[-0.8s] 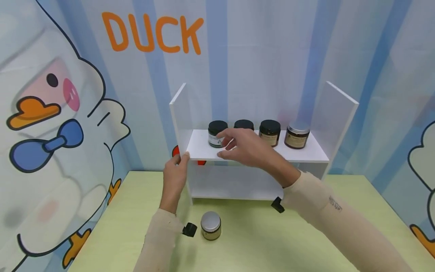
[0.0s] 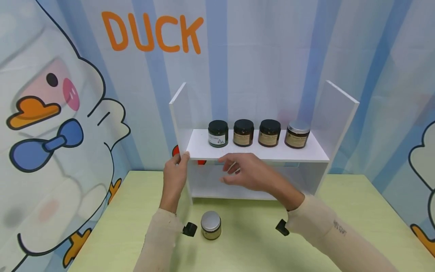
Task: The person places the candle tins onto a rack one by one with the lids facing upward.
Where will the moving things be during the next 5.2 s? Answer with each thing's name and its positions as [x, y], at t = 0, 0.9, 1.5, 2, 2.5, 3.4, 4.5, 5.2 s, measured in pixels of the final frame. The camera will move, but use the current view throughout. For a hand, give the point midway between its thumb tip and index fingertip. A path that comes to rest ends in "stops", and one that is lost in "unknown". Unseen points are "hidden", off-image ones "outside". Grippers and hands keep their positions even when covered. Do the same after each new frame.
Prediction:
right hand: [219, 169] [217, 190] [213, 204] [209, 212] stops

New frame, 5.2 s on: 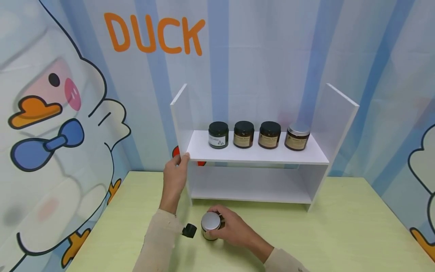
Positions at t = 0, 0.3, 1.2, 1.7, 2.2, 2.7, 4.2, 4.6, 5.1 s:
amber candle jar with silver lid: [211, 226] [212, 226] [212, 225] [212, 225] [212, 225] [213, 226] [222, 216] [223, 212] [224, 207]
right hand: [207, 216] [208, 215] [208, 216] [208, 216] [208, 216] [209, 216] [218, 206] [219, 202] [220, 197]

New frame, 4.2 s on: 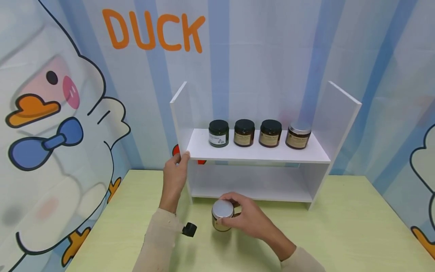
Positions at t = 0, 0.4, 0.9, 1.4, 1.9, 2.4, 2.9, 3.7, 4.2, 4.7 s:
amber candle jar with silver lid: [222, 215] [224, 212] [225, 207] [226, 200] [227, 193] [228, 187] [229, 181] [229, 171] [230, 166] [229, 160]
right hand: [218, 205] [219, 201] [220, 196] [221, 189] [223, 183] [224, 178] [224, 171] [224, 163] [224, 158] [224, 151]

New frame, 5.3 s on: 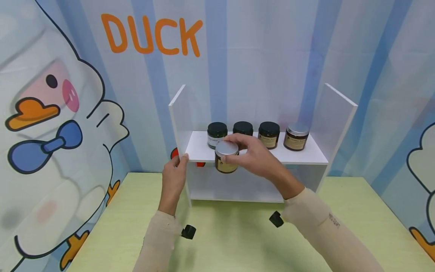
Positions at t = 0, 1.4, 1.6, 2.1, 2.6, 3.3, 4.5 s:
amber candle jar with silver lid: [226, 157] [218, 150] [216, 149] [211, 150] [206, 149] [202, 148] [199, 147]
right hand: [221, 148] [213, 143] [212, 142] [207, 142] [203, 141] [199, 139] [192, 138]

